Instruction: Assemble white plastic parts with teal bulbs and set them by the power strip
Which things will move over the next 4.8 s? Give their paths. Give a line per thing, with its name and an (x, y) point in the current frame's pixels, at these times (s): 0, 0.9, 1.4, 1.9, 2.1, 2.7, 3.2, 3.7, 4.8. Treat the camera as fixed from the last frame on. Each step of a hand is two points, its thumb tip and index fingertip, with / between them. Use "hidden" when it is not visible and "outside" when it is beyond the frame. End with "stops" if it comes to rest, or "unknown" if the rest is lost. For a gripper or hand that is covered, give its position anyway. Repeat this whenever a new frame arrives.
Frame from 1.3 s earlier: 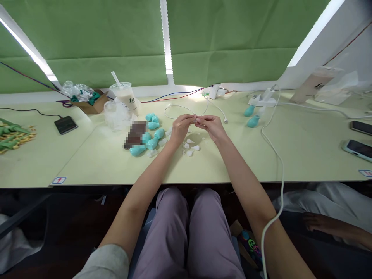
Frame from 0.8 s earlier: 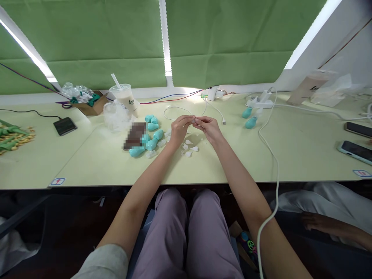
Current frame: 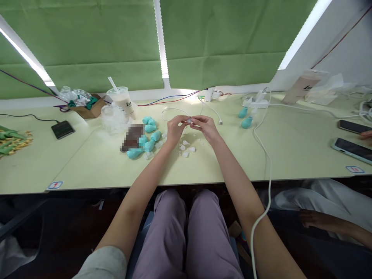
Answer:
white plastic part: (190, 122) (205, 129) (211, 129) (216, 128) (217, 128) (218, 128) (221, 128) hidden (220, 128)
white plastic part: hidden (175, 137) (175, 137) (175, 137) (175, 137) (175, 137) (175, 137) (175, 137) (177, 126)
left hand: (190, 121)/(191, 120) (176, 120)/(177, 122) (174, 122)/(176, 123) (173, 123)/(175, 124) (173, 123)/(175, 124) (171, 126)/(173, 126) (172, 126)/(173, 127) (169, 126)/(171, 126) (180, 128)/(179, 125)
right hand: (191, 121)/(191, 119) (205, 130)/(206, 129) (212, 132)/(211, 129) (216, 129)/(215, 128) (219, 129)/(217, 128) (219, 130)/(218, 127) (224, 128)/(219, 127) (220, 119)/(219, 111) (196, 133)/(194, 131)

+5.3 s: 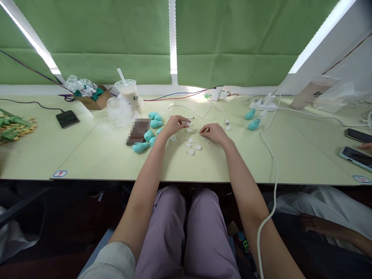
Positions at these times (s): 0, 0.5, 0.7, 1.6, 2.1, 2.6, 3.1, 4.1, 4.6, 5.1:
white plastic part: (187, 124) (192, 126) (194, 126) (180, 123) (181, 123) (180, 122) (191, 123) (194, 121) stops
left hand: (189, 126)/(191, 123) (194, 128)/(196, 125) (197, 129)/(198, 126) (183, 124)/(184, 122) (183, 125)/(183, 122) (184, 125)/(184, 122) (194, 127)/(196, 124) (195, 123)/(197, 119) (197, 118)/(198, 115) (198, 119)/(199, 115)
right hand: (202, 134)/(200, 135) (201, 121)/(201, 121) (200, 122)/(200, 122) (187, 136)/(185, 137) (187, 138)/(186, 139) (190, 136)/(187, 138) (194, 122)/(195, 124) (195, 120)/(196, 119) stops

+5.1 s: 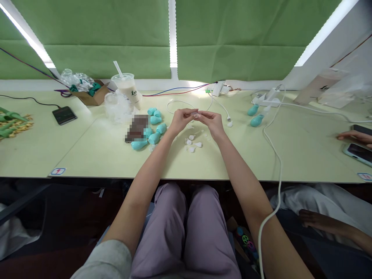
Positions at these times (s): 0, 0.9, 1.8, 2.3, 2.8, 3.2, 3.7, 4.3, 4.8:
white plastic part: (230, 124) (230, 124) (230, 124) (230, 124) (230, 124) (230, 124) (230, 124) (229, 125) (202, 113)
white plastic part: (196, 115) (196, 117) (195, 118) (194, 116) (195, 117) (193, 113) (188, 108) (188, 108) (193, 114)
left hand: (198, 115)/(199, 111) (197, 116)/(200, 114) (198, 118)/(199, 114) (196, 115)/(196, 112) (197, 116)/(195, 114) (197, 116)/(195, 110) (191, 111)/(190, 106) (191, 109)/(191, 105) (198, 116)/(196, 113)
right hand: (197, 115)/(197, 113) (197, 118)/(198, 115) (196, 116)/(197, 116) (194, 117)/(195, 114) (194, 117)/(194, 116) (197, 115)/(196, 112) (208, 111)/(206, 108) (228, 127)/(227, 124) (203, 115)/(204, 111)

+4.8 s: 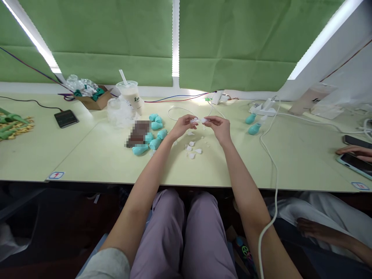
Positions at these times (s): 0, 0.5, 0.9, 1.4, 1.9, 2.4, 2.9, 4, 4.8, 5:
white plastic part: (203, 120) (202, 123) (201, 126) (205, 122) (208, 123) (204, 123) (206, 123) (205, 126) (205, 129) (208, 123)
white plastic part: (194, 121) (196, 123) (197, 125) (201, 121) (205, 122) (202, 122) (204, 122) (202, 126) (203, 130) (205, 124)
teal bulb: (162, 134) (162, 134) (162, 134) (162, 134) (162, 134) (163, 133) (187, 121) (196, 128) (197, 131) (199, 126)
left hand: (199, 123)/(197, 120) (201, 126)/(199, 122) (202, 128)/(200, 126) (204, 125)/(201, 121) (179, 127)/(173, 121) (169, 131)/(166, 127) (191, 123)/(191, 118) (200, 131)/(200, 129) (201, 133)/(200, 133) (201, 127)/(203, 121)
right hand: (204, 122)/(205, 119) (202, 123)/(203, 122) (201, 126)/(203, 124) (202, 125)/(203, 121) (204, 122)/(205, 121) (204, 122)/(202, 121) (203, 124)/(203, 121) (201, 129)/(200, 126) (199, 132)/(199, 130) (204, 125)/(206, 115)

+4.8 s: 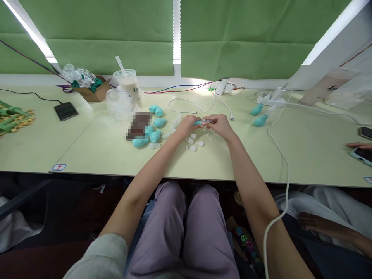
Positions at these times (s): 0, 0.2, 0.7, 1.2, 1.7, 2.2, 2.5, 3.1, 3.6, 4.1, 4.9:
white plastic part: (207, 121) (210, 114) (212, 100) (211, 100) (210, 101) (210, 101) (220, 98) hidden hidden hidden hidden
white plastic part: (205, 122) (207, 115) (209, 105) (210, 105) (209, 105) (209, 106) (219, 102) hidden hidden hidden hidden
teal bulb: (198, 122) (200, 117) (205, 112) (210, 115) (209, 116) (207, 117) (217, 109) (270, 127) (268, 125) (268, 122) (268, 116)
left hand: (202, 125)/(202, 125) (203, 118)/(204, 112) (200, 109)/(200, 97) (163, 107)/(168, 103) (169, 107)/(174, 104) (173, 108)/(178, 106) stops
right hand: (200, 123)/(200, 122) (206, 116)/(209, 105) (202, 112)/(198, 109) (206, 114)/(202, 114) (206, 116)/(203, 116) (205, 117)/(204, 115) (214, 110)/(215, 106) (261, 128)/(265, 125) (260, 127)/(268, 121) (257, 120)/(263, 118) (258, 115)/(265, 114)

